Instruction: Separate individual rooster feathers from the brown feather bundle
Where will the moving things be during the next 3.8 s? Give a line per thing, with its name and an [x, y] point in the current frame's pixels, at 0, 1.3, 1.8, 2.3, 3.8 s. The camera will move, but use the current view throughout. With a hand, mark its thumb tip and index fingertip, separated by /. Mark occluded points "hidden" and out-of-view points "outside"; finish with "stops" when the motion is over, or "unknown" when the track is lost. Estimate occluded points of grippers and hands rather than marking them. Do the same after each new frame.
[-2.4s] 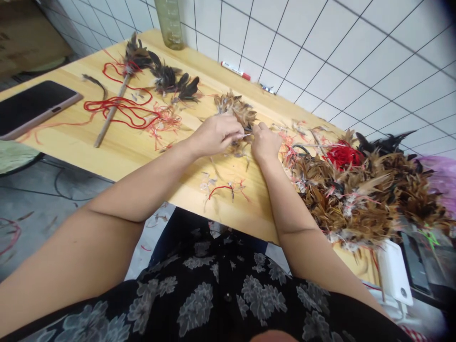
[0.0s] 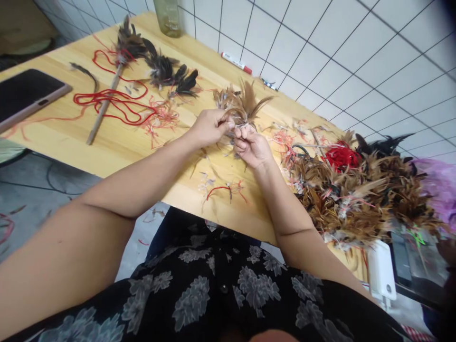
tied bunch of brown feathers: [246, 108] [244, 117] stops
left hand: [235, 127]/[229, 130] [232, 132]/[235, 132] [231, 134]/[234, 135] [237, 135]/[235, 131] [233, 139]/[233, 135]
right hand: [234, 131]/[247, 134] [229, 128]/[240, 142] [229, 133]/[235, 144] [231, 132]/[238, 144] [227, 138]/[237, 144]

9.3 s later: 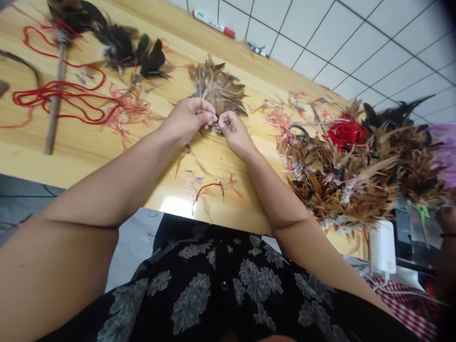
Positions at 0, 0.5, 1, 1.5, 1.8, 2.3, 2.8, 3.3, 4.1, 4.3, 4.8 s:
left hand: [211, 114]/[214, 113] [217, 119]/[212, 111] [221, 130]/[217, 124] [221, 133]/[217, 127] [224, 128]/[215, 125] [223, 128]/[217, 124] [223, 125]/[215, 121] [223, 123]/[215, 118] [218, 122]/[212, 116] [215, 123]/[214, 118] [215, 120]/[216, 121]

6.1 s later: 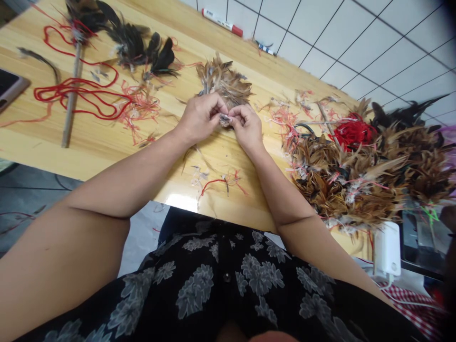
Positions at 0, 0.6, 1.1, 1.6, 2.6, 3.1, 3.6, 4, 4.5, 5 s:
tied bunch of brown feathers: [230, 95] [231, 98] [232, 100] [232, 98] [238, 94] [298, 96] [375, 199] [366, 196] hidden hidden
left hand: [222, 116]/[222, 117] [228, 115]/[219, 115] [230, 117]/[219, 117] [237, 110]/[222, 114] [234, 121]/[216, 106] [227, 122]/[221, 115] unknown
right hand: [225, 118]/[226, 118] [228, 114]/[233, 118] [236, 116]/[239, 118] [234, 113]/[241, 118] [212, 114]/[228, 120] [272, 120]/[278, 125] [365, 202]/[370, 218] [367, 203]/[372, 210] [267, 122]/[265, 125] [282, 121]/[277, 114]

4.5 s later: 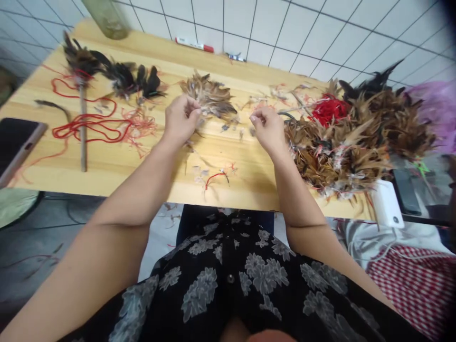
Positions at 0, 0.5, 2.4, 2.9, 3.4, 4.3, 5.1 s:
left hand: [199, 112]/[195, 111] [229, 123]/[233, 124] [232, 127]/[226, 123] [235, 118]/[229, 118] [236, 118]/[236, 112] [234, 119]/[234, 116] [240, 117]/[234, 114]
right hand: [250, 117]/[249, 120] [265, 115]/[260, 110] [253, 112]/[247, 120] [246, 114]/[245, 122] unknown

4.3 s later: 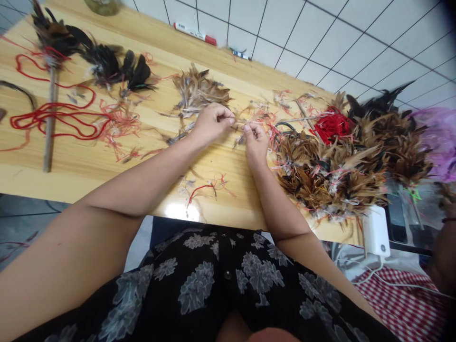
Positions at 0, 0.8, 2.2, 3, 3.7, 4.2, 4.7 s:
left hand: [230, 123]/[230, 121] [237, 122]/[231, 119] [232, 131]/[231, 128] [234, 124]/[230, 124] [224, 127]/[221, 125] [234, 131]/[229, 126] [234, 132]/[230, 129]
right hand: [240, 118]/[241, 130] [232, 121]/[237, 132] [222, 127]/[234, 137] [234, 122]/[239, 133] [242, 117]/[242, 130] [232, 122]/[237, 135] unknown

